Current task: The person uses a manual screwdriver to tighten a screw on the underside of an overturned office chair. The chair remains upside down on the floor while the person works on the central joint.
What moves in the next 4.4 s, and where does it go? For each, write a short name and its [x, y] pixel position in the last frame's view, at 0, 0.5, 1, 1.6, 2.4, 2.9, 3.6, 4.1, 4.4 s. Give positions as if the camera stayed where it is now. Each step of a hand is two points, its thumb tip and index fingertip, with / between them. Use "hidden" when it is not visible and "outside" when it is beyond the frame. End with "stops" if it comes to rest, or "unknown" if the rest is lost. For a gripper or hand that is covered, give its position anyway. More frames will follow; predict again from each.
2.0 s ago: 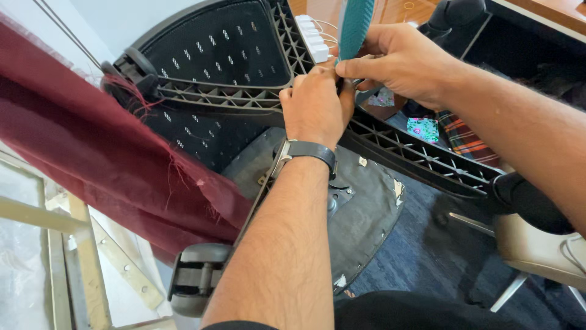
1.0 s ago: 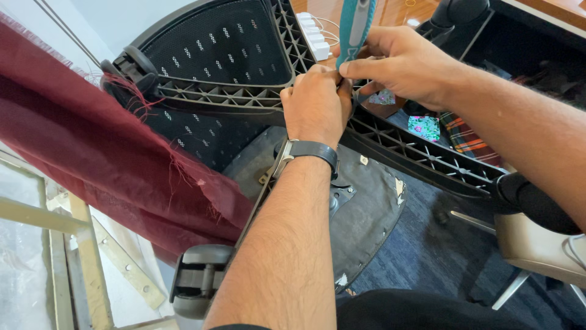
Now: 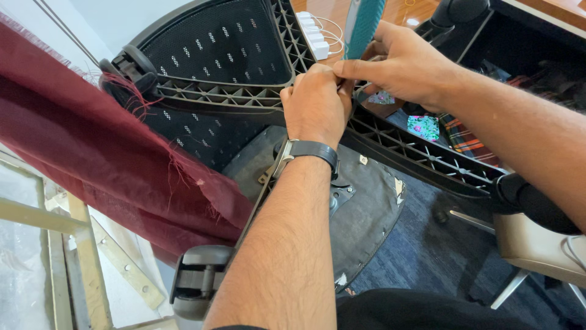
teal and grey screwdriver: [361, 32] [365, 30] [364, 30] [364, 30] [348, 31] [350, 32] [352, 33] [344, 35] [348, 34]
right hand: [344, 69]/[344, 51] [345, 67]/[346, 49] [344, 66]/[348, 47] [341, 67]/[346, 51] [337, 66]/[337, 54] [337, 71]/[335, 55] [340, 70]/[336, 49] [339, 73]/[328, 58] [342, 77]/[330, 52]

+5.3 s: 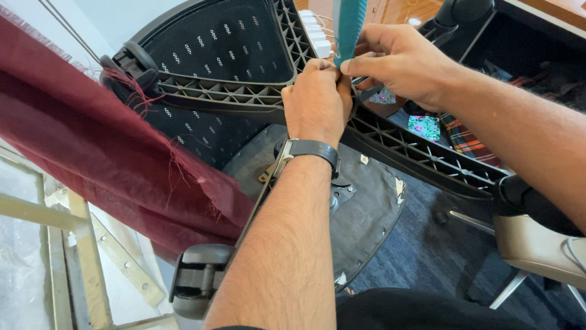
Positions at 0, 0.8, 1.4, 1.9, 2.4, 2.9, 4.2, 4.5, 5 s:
teal and grey screwdriver: [348, 32] [356, 30] [358, 31] [360, 32] [359, 31] [356, 30] [352, 32] [359, 30] [348, 31]
left hand: [347, 76]/[342, 77] [349, 74]/[344, 75] [353, 74]/[347, 66] [353, 77]/[344, 68] [356, 75]/[343, 68] [358, 71]/[345, 70] [352, 70]/[350, 71] [353, 71]/[343, 76] [348, 71]/[343, 75]
right hand: [344, 69]/[335, 53] [344, 66]/[336, 43] [343, 66]/[345, 48] [345, 72]/[352, 53] [346, 67]/[354, 51] [345, 64]/[337, 47] [342, 63]/[338, 53] [342, 64]/[340, 50] [346, 64]/[342, 44]

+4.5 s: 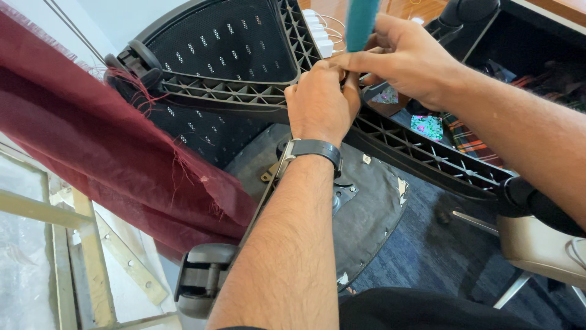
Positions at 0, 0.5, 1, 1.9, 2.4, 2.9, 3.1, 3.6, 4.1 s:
teal and grey screwdriver: [360, 28] [349, 30] [360, 28] [360, 29] [347, 33] [356, 24] [360, 23] [352, 28] [350, 31]

